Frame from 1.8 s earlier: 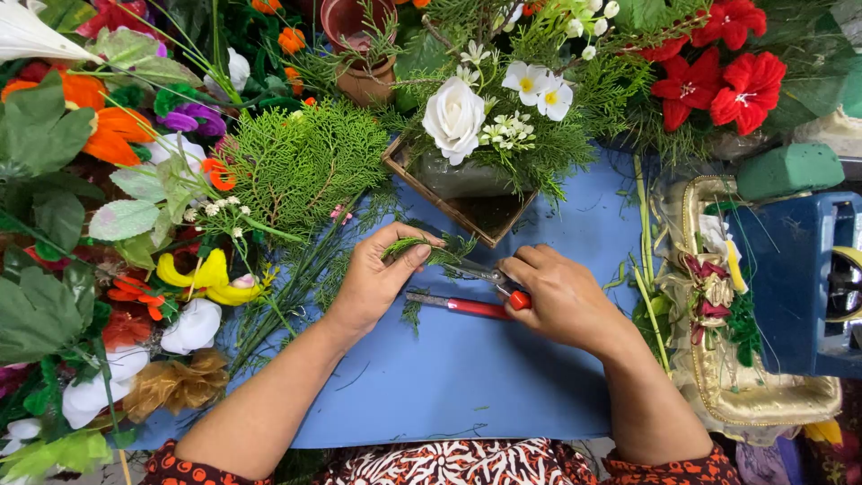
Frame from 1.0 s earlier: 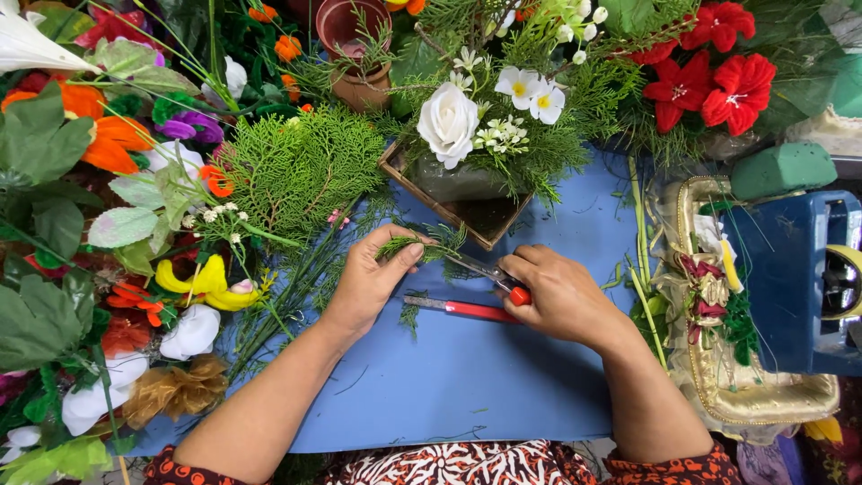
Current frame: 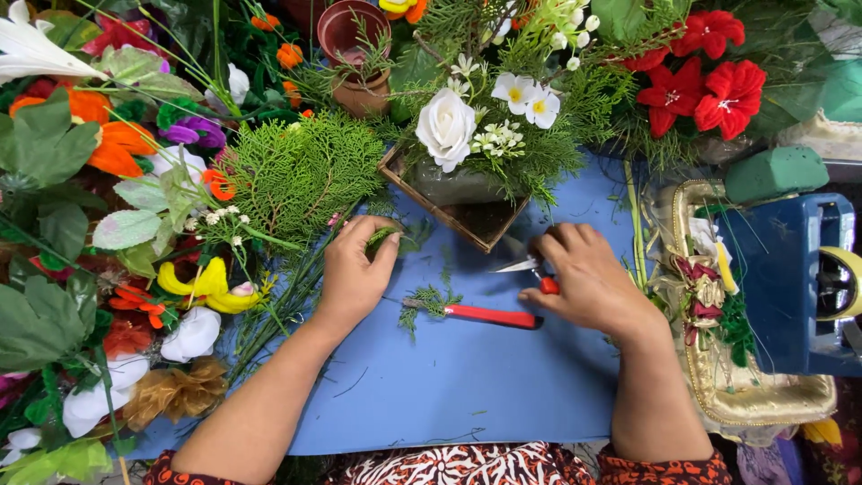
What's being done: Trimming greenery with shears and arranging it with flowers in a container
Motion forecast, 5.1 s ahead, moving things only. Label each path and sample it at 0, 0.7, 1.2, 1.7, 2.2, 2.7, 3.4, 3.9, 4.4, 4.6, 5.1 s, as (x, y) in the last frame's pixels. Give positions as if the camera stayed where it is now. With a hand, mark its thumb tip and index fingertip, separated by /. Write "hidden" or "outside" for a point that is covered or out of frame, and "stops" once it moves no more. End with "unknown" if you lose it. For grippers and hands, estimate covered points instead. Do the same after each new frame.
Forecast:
red-handled pruning shears: (539, 267) (552, 250) stops
slim red craft knife: (474, 313) (475, 312) (505, 300) (542, 243) (643, 220) (596, 183) (588, 170) (571, 168) (581, 168) (579, 170) (565, 164)
left hand: (390, 231)/(397, 230) (401, 240)/(396, 212) (406, 241)/(411, 217) (445, 271)/(447, 240) (489, 274)/(488, 224) (498, 252)/(488, 203) (489, 256)/(478, 220) stops
right hand: (523, 296)/(538, 253) (498, 345)/(499, 306) (534, 305)/(533, 302) (599, 262)/(576, 256) (659, 216)/(649, 186) (598, 185)/(587, 172) (601, 166)/(585, 169) (580, 167)/(565, 167) (588, 165)/(574, 168) (583, 167)/(572, 170) (568, 156)/(559, 160)

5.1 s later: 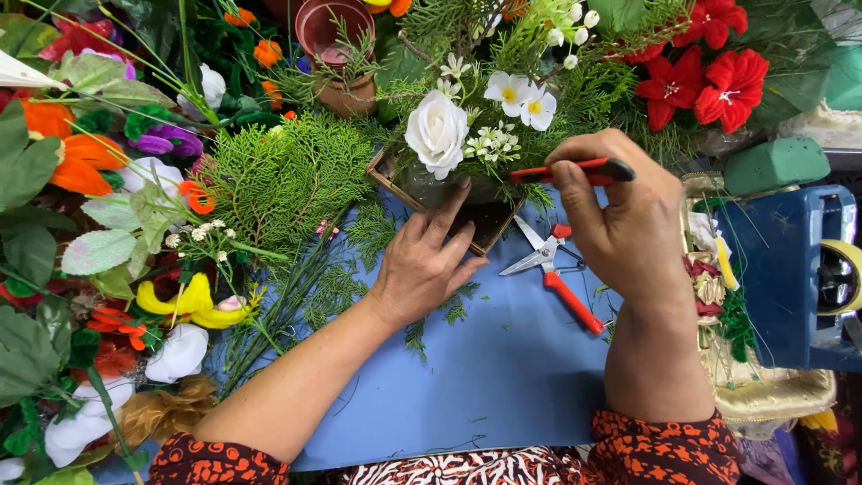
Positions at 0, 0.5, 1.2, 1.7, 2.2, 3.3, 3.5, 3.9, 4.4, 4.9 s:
slim red craft knife: (563, 172) (540, 176) (609, 212) (511, 340) (449, 360) (467, 372) stops
small green cypress sprig: (369, 228) (369, 228) (369, 228) hidden hidden hidden hidden (497, 212) (543, 183) (523, 189)
left hand: (486, 256)/(468, 227) (486, 255)/(469, 226) (487, 254)/(473, 217) (449, 230)/(449, 228) (395, 245)/(401, 244) (426, 259)/(435, 242) (429, 265)/(429, 238) (466, 240)/(470, 220) (466, 236)/(463, 197) (462, 235)/(464, 196)
right hand: (565, 161)/(555, 163) (534, 175)/(530, 169) (609, 204)/(598, 200) (505, 361)/(494, 339) (467, 365)/(448, 369) (449, 259)/(462, 252) (450, 268)/(455, 262) (508, 224)/(492, 191) (502, 168)/(516, 160) (507, 164)/(521, 163)

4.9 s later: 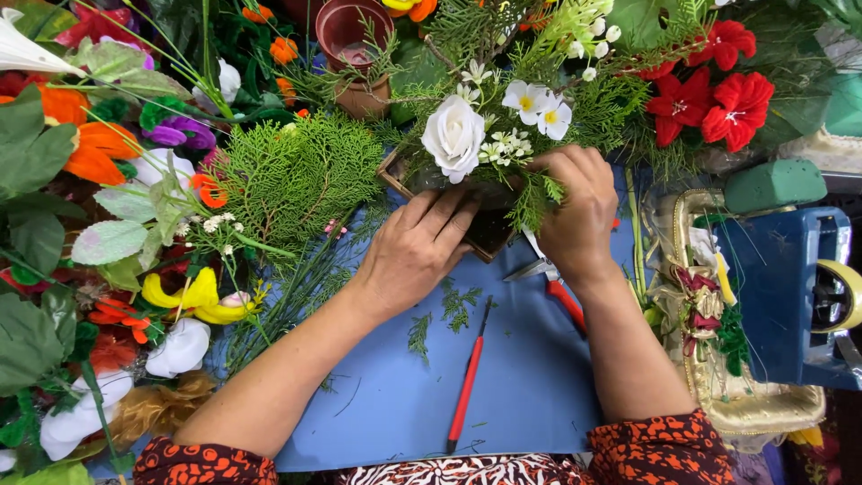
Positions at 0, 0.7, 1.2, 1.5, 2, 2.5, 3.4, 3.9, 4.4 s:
small green cypress sprig: (535, 198) (539, 200) (544, 202) (568, 202) (535, 202) (524, 211) (519, 204) (517, 201) (526, 202)
left hand: (472, 240)/(476, 202) (476, 242)/(476, 201) (489, 250)/(480, 202) (498, 246)/(492, 197) (492, 240)/(486, 195) (487, 239)/(485, 197) (479, 234)/(478, 197) stops
right hand: (519, 172)/(533, 172) (537, 174)/(535, 174) (521, 174)/(534, 169) (534, 179)/(546, 170) (515, 180)/(532, 174) (504, 180)/(525, 174) (531, 190)/(515, 178) (518, 192)/(514, 180) (563, 186)/(542, 173)

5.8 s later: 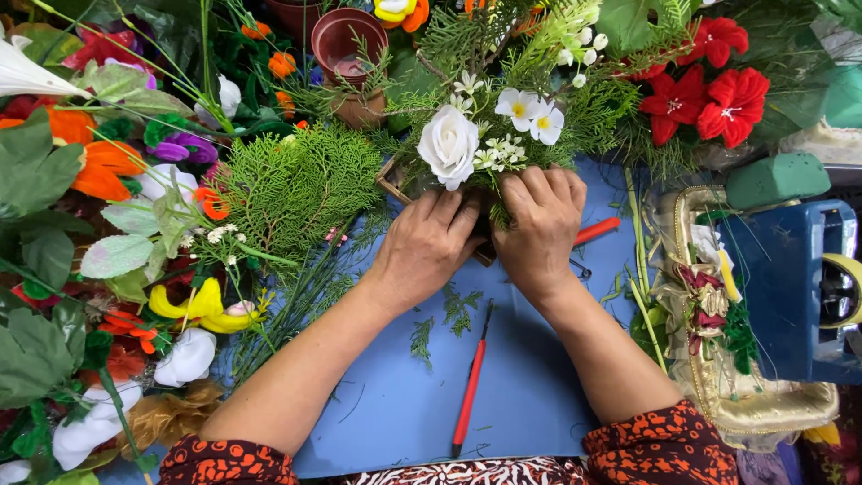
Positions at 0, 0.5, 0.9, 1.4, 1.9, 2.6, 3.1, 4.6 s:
small green cypress sprig: (498, 210) (513, 204) (517, 209) (516, 218) (514, 213) (531, 208) stops
left hand: (476, 236)/(474, 204) (483, 237)/(478, 200) (484, 234)/(493, 181) (483, 229)/(488, 197) (480, 230)/(482, 209) (481, 232)/(483, 198) (494, 240)/(494, 202) (409, 231)/(398, 176)
right hand: (504, 189)/(503, 189) (524, 209)/(525, 193) (540, 206)/(516, 192) (528, 219)/(511, 207) (520, 224)/(508, 207) (554, 202)/(549, 182) (565, 205)/(563, 181) (516, 284)/(512, 239)

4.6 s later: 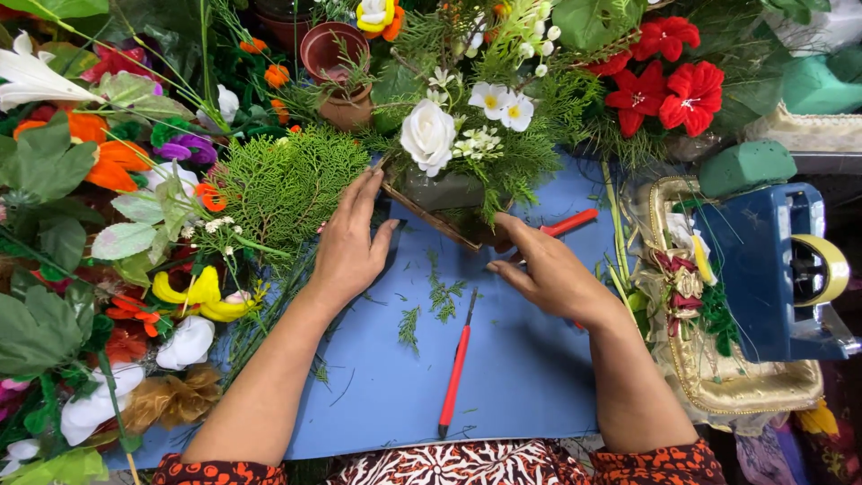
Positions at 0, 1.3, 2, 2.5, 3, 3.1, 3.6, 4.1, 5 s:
sprig of pale leaves and tiny white flowers: (164, 222) (164, 222) (158, 225) (209, 202) (94, 206) (120, 210) (229, 209) (264, 206) (306, 198)
left hand: (393, 222)/(380, 170) (332, 225)/(333, 201) (250, 263)/(211, 267) (232, 265)/(225, 262) (111, 271)/(77, 241) (155, 266)/(139, 242) (232, 293)/(216, 213) (281, 276)/(291, 233) (338, 266)/(324, 228)
right hand: (494, 268)/(489, 226) (542, 254)/(540, 238) (543, 255)/(546, 241) (542, 255)/(540, 242) (545, 255)/(540, 239) (546, 256)/(542, 240) (547, 256)/(545, 240) (543, 255)/(544, 235) (561, 210)/(558, 200)

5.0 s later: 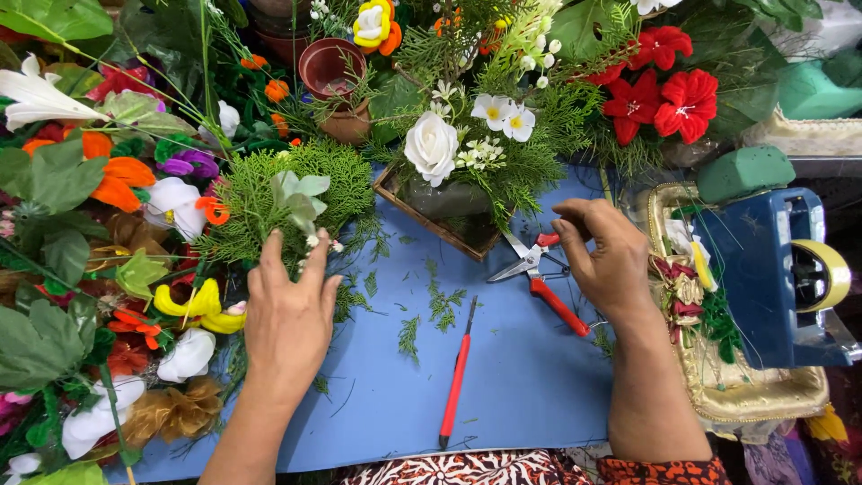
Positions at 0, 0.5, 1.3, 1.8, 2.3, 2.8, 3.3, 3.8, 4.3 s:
left hand: (336, 277)/(322, 239) (439, 251)/(435, 195) (450, 224)/(451, 163) (443, 198)/(462, 163) (455, 206)/(462, 164) (438, 195)/(462, 156) stops
right hand: (556, 219)/(553, 209) (497, 167)/(495, 150) (501, 149)/(483, 141) (487, 156)/(485, 121) (506, 169)/(513, 158) (492, 161)/(476, 159) (484, 153)/(473, 127) (482, 152)/(478, 133) (493, 161)/(510, 140)

